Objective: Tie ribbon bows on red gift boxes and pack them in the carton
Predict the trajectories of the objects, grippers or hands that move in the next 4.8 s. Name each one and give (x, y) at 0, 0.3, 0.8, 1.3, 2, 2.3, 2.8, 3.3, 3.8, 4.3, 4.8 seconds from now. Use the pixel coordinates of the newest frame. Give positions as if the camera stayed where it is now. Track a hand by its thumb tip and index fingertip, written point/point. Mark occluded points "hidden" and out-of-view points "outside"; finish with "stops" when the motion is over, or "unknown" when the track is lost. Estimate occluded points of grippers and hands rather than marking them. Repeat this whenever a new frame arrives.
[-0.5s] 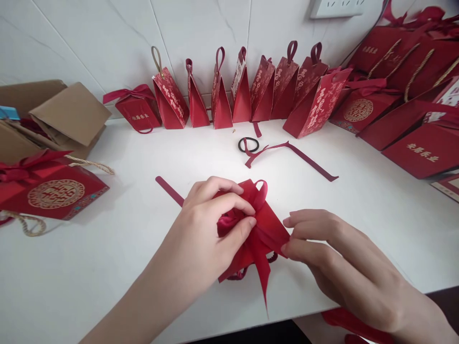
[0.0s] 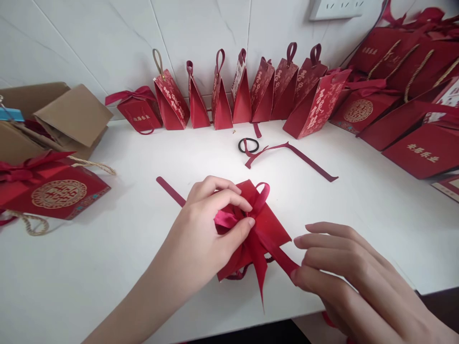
red gift box with bow and dark red cord handles: (251, 229) (250, 230) (246, 232) (241, 230) (241, 230) (243, 228) (241, 228) (270, 251) (264, 251) outside hidden
left hand: (246, 215)/(251, 214) (252, 222)/(250, 213) (220, 211)/(206, 231) (205, 229)/(206, 249) (200, 240)/(205, 258) (218, 231)/(217, 219) (255, 268)/(263, 240) (237, 270)/(266, 262) (231, 310)/(256, 304) outside/(167, 330) unknown
right hand: (329, 283)/(293, 282) (326, 218)/(316, 225) (251, 190)/(287, 207) (264, 192)/(263, 184) (266, 190)/(280, 191) (287, 202)/(274, 189) (289, 263)/(265, 249) (344, 328)/(308, 320) (292, 278)/(296, 183) unknown

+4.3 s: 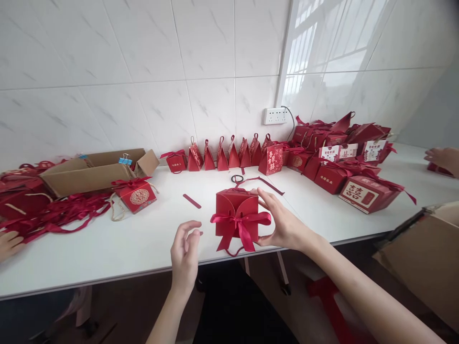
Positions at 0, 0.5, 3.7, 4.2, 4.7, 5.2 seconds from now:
red gift box with bow and dark red cord handles: (237, 216) (277, 239) hidden hidden hidden hidden
red gift box with gold emblem and gold rope handles: (137, 195) (137, 195) (137, 195) (137, 195) (136, 199) (204, 171)
left hand: (195, 230)/(199, 227) (274, 280)/(282, 285) unknown
right hand: (256, 236)/(258, 189) (290, 268)/(326, 214) unknown

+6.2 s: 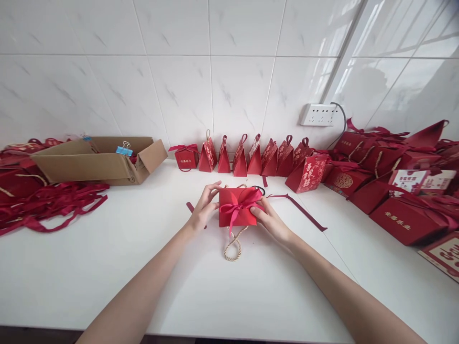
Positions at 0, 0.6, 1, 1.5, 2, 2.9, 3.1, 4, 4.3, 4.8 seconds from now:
left hand: (220, 202)/(221, 190) (226, 206)/(226, 186) (235, 208)/(222, 187) (234, 202)/(217, 189) (237, 206)/(220, 192) (236, 205)/(220, 192) (236, 205)/(219, 192) (239, 206)/(225, 195) (230, 202)/(227, 208) (223, 197)/(222, 204)
right hand: (250, 205)/(248, 202) (256, 200)/(258, 207) (251, 204)/(248, 208) (247, 213)/(251, 228) (224, 227)/(223, 242) (254, 204)/(257, 215) (251, 210)/(258, 223) (253, 202)/(257, 209) (255, 202)/(259, 209) (257, 202)/(261, 208)

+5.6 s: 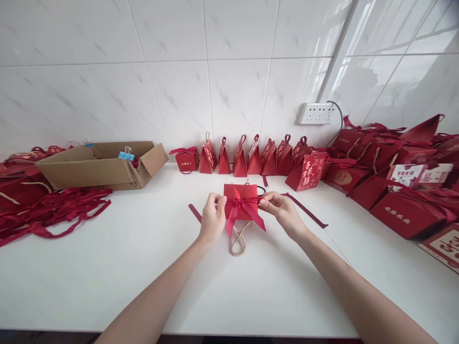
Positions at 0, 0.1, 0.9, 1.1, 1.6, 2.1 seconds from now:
left hand: (222, 196)/(222, 205) (222, 195)/(222, 205) (251, 224)/(256, 230) (245, 222)/(256, 227) (240, 222)/(253, 225) (203, 186)/(206, 191)
right hand: (258, 202)/(262, 204) (255, 215)/(257, 193) (250, 228)/(251, 186) (252, 226)/(253, 185) (252, 222)/(258, 182) (256, 221)/(260, 180)

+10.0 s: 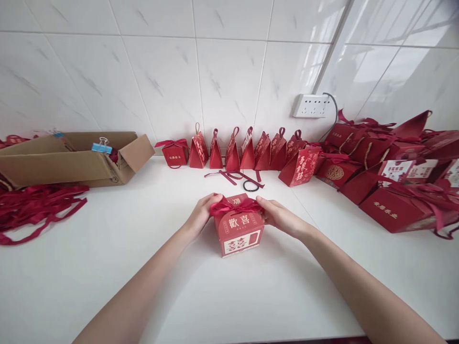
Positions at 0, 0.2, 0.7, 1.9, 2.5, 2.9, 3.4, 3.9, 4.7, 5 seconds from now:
red gift box with white double-happiness label: (239, 225) (239, 225) (224, 209) (234, 222) (238, 224) (239, 228) (238, 228) (254, 234) (259, 243) (260, 245)
left hand: (225, 195)/(222, 207) (224, 195)/(221, 201) (192, 180)/(187, 185) (225, 206)/(217, 207) (223, 206)/(212, 217) (219, 206)/(212, 218) (218, 212)/(208, 222) (239, 218)/(224, 230) (239, 223)/(234, 226) (245, 214)/(239, 221)

